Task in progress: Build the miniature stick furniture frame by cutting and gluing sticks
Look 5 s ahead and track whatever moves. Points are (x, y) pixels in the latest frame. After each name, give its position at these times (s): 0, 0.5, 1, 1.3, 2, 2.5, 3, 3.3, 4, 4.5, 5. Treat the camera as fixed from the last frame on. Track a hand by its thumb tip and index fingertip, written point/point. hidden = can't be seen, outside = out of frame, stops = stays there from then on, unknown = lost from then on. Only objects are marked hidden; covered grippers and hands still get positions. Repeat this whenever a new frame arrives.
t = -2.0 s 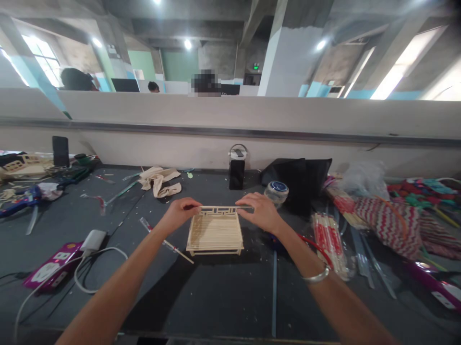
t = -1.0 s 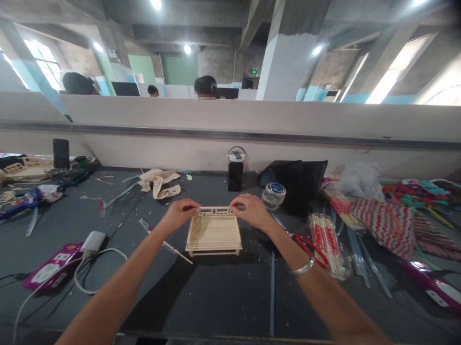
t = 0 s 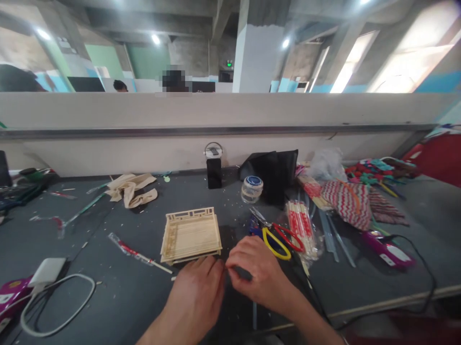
thin wooden stick: (224, 268) (231, 278) (221, 277) (214, 269) (210, 242) (231, 256) (248, 260) (247, 254) (247, 253) (247, 253) (220, 275)
scissors with red and yellow handles: (273, 233) (273, 233) (267, 230) (269, 233) (265, 277) (256, 290) (269, 292) (268, 278) (266, 272) (266, 273) (279, 261)
left hand: (217, 277)/(223, 281) (223, 292)/(228, 297) (216, 286)/(216, 301) (213, 273)/(215, 293) (212, 243)/(219, 255) (235, 258)/(237, 274) (251, 263)/(252, 281) (244, 263)/(248, 268) (239, 271)/(243, 268) (243, 272)/(245, 269) (230, 258)/(236, 258)
right hand: (232, 265)/(227, 270) (240, 277)/(236, 283) (268, 237)/(267, 233) (272, 237)/(272, 228) (263, 288)/(253, 255) (245, 301)/(236, 269) (258, 293)/(248, 286) (260, 291)/(258, 289) (259, 287)/(257, 284) (260, 291)/(260, 286) (274, 270)/(266, 255)

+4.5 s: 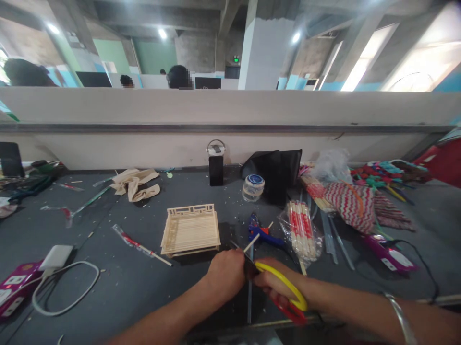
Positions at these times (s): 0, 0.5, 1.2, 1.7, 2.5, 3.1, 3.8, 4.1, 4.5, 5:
thin wooden stick: (245, 250) (217, 269) (197, 254) (194, 217) (191, 207) (193, 207) (207, 248) (210, 286) (211, 262) (210, 266)
scissors with red and yellow handles: (262, 270) (275, 259) (271, 262) (276, 260) (276, 260) (276, 260) (276, 260) (275, 260) (278, 267) (253, 290)
left hand: (240, 268)/(242, 265) (227, 254)/(233, 253) (197, 258)/(209, 252) (186, 225)/(191, 226) (177, 208)/(181, 209) (177, 208)/(180, 209) (200, 254)/(213, 246) (210, 288)/(221, 282) (214, 264)/(221, 268) (216, 268)/(226, 268)
right hand: (255, 287)/(256, 282) (270, 267)/(264, 253) (277, 262)/(265, 240) (211, 217)/(208, 220) (207, 205)/(204, 204) (210, 206)/(207, 206) (216, 245)/(213, 247) (283, 271)/(277, 252) (275, 276)/(270, 249) (241, 323)/(237, 261)

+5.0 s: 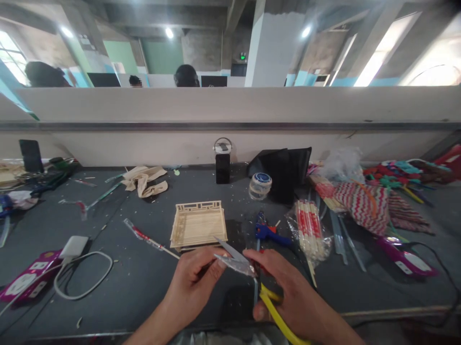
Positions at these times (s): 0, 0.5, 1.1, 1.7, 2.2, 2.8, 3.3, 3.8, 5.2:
thin wooden stick: (219, 259) (220, 260) (222, 262) (219, 265) (224, 285) (208, 259) (208, 259) (210, 259) (169, 210)
scissors with red and yellow handles: (261, 285) (260, 292) (266, 291) (262, 268) (250, 270) (251, 275) (247, 279) (250, 274) (289, 239)
blue hot glue gun: (265, 232) (265, 232) (265, 232) (265, 232) (265, 232) (265, 232) (265, 232) (265, 232) (283, 219)
left hand: (225, 261)/(235, 261) (228, 272)/(240, 275) (224, 265)/(230, 276) (207, 266)/(212, 267) unknown
right hand: (249, 316)/(245, 256) (246, 309)/(239, 264) (253, 285)/(247, 268) (241, 269)/(241, 255) (235, 267)/(233, 255) (239, 278)/(236, 255) (236, 291)/(231, 261) (242, 278)/(239, 253) (280, 227)/(279, 224)

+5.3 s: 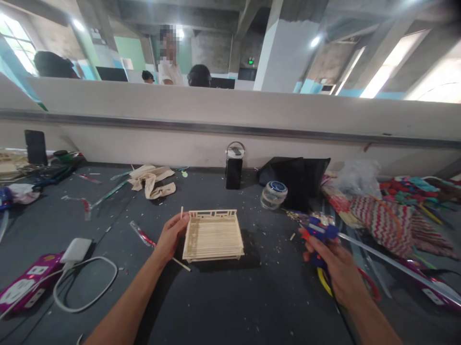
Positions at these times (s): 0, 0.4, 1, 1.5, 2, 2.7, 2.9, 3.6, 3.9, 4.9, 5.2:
blue hot glue gun: (321, 230) (267, 222) (232, 214) (226, 209) (223, 208) (222, 208) (222, 207) (223, 207) (224, 207) (230, 207) (231, 208)
right hand: (308, 238)/(302, 233) (257, 230)/(251, 226) (228, 222)/(226, 227) (224, 217)/(223, 220) (222, 217)/(221, 222) (221, 217)/(221, 222) (221, 217)/(221, 220) (223, 217)/(222, 220) (223, 216)/(221, 219) (229, 217)/(228, 220) (230, 217)/(228, 220)

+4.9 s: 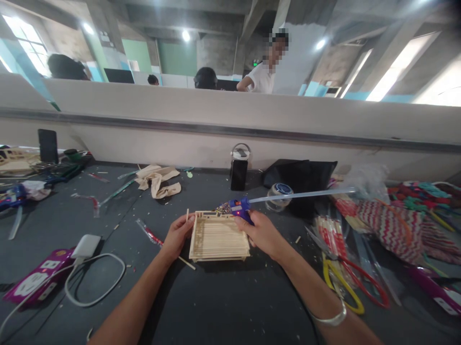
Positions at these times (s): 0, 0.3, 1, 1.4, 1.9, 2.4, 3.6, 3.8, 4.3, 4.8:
blue hot glue gun: (239, 208) (240, 208) (244, 209) (247, 209) (251, 209) (253, 209) (261, 209) (261, 209) (263, 209) (265, 209)

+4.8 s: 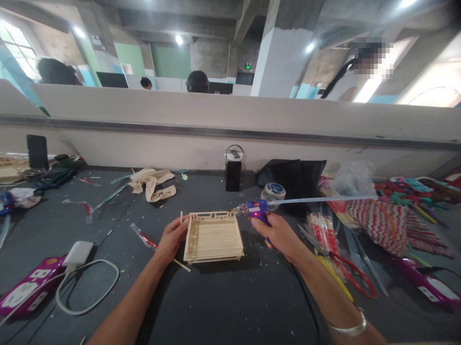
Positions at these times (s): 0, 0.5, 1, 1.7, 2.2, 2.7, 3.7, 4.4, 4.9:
thin wooden stick: (181, 219) (181, 220) (181, 219) (180, 216) (216, 214) (217, 207) (214, 212) stops
blue hot glue gun: (257, 209) (258, 208) (271, 203) (268, 246) stops
left hand: (190, 220)/(195, 216) (190, 221)/(195, 216) (190, 221)/(195, 217) (184, 217)/(188, 212) (210, 218)/(218, 217) (198, 209)/(200, 203) (196, 209)/(198, 211) stops
right hand: (251, 219)/(254, 226) (252, 218)/(256, 225) (262, 213)/(259, 216) (276, 251)/(265, 237) (257, 218)/(252, 212) (234, 206)/(231, 209) (234, 206)/(231, 207) (233, 210)/(230, 212) (233, 209)/(231, 211)

